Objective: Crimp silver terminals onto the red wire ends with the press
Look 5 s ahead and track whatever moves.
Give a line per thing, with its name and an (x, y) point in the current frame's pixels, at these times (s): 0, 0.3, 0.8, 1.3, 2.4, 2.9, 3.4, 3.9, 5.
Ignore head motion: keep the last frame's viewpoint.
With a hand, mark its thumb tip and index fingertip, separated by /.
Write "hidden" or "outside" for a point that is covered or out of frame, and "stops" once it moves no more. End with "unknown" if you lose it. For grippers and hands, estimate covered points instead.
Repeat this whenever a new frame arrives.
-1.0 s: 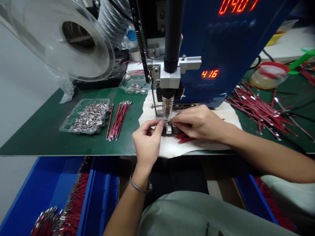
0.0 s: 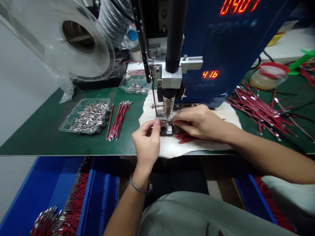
red wire with silver terminal: (170, 122) (170, 122) (170, 122) (170, 122) (171, 122) (173, 123) (179, 134) (179, 133) (122, 119)
left hand: (160, 120)/(163, 123) (160, 121)/(163, 123) (160, 120)/(163, 123) (160, 121)/(163, 124) (160, 120)/(162, 123) (151, 118)/(156, 123) (155, 119)/(157, 124) (157, 118)/(159, 124) (126, 116)/(127, 119)
right hand: (177, 123)/(173, 125) (177, 123)/(173, 125) (177, 122)/(172, 125) (176, 123)/(172, 125) (177, 123)/(172, 124) (183, 126)/(178, 125) (191, 134)/(185, 137) (189, 132)/(183, 137) (182, 130)/(180, 131)

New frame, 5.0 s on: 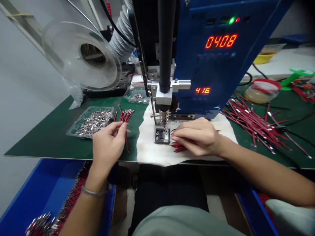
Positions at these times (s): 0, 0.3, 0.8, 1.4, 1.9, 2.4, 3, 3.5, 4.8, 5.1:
red wire with silver terminal: (124, 127) (120, 121) (114, 123) hidden hidden hidden hidden hidden hidden hidden
small silver terminal: hidden hidden hidden hidden hidden hidden hidden (157, 124) (163, 129) (164, 129)
left hand: (127, 125)/(129, 127) (123, 120)/(120, 125) (111, 128)/(109, 137) (126, 127)/(116, 129) (124, 125)/(115, 128) (101, 124)/(96, 124) (123, 122)/(126, 123) (158, 125)/(156, 125) (161, 129)/(160, 128) (162, 130)/(161, 127)
right hand: (176, 139)/(174, 141) (178, 137)/(173, 138) (178, 143)/(170, 142) (175, 144)/(172, 143) (176, 143)/(172, 143) (187, 129)/(186, 130) (183, 140)/(181, 140) (180, 144)/(180, 142) (184, 143)/(183, 145) (182, 138)/(180, 139)

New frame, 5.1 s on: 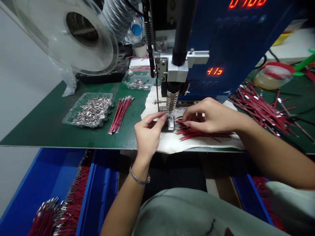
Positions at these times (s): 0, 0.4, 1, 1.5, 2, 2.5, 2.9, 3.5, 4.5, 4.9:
red wire: (186, 123) (186, 118) (185, 115) (188, 115) stops
right hand: (188, 125)/(186, 126) (184, 119)/(181, 118) (177, 117)/(181, 118) (178, 119)/(176, 119) (178, 120)/(174, 120) (178, 119)/(176, 120) (177, 117)/(176, 119) stops

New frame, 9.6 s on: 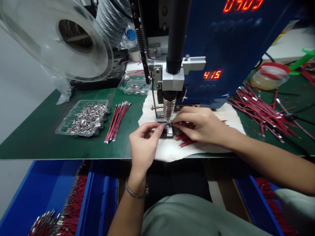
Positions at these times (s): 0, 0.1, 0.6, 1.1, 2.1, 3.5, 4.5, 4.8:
red wire: (184, 123) (184, 123) (184, 123) (184, 123) (183, 124) (176, 124) stops

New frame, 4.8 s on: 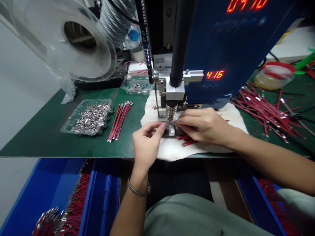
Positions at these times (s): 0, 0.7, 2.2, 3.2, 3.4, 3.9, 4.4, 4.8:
red wire: (178, 123) (178, 123) (178, 127) (181, 148) (181, 147) (180, 153) (151, 157) (130, 120)
small silver terminal: (169, 123) (169, 124) (172, 128) (172, 151) (173, 150) (163, 149) (141, 127) (138, 102)
left hand: (166, 125)/(165, 125) (166, 125)/(165, 125) (161, 121)/(161, 128) (164, 123)/(164, 131) (164, 123)/(164, 131) (195, 161)/(197, 165) (155, 163)/(159, 160) (131, 126)/(128, 135)
right hand: (181, 125)/(176, 126) (182, 124)/(176, 126) (184, 129)/(181, 127) (199, 153)/(189, 155) (199, 152)/(190, 152) (184, 159)/(179, 160) (202, 146)/(201, 143) (188, 166)/(182, 159)

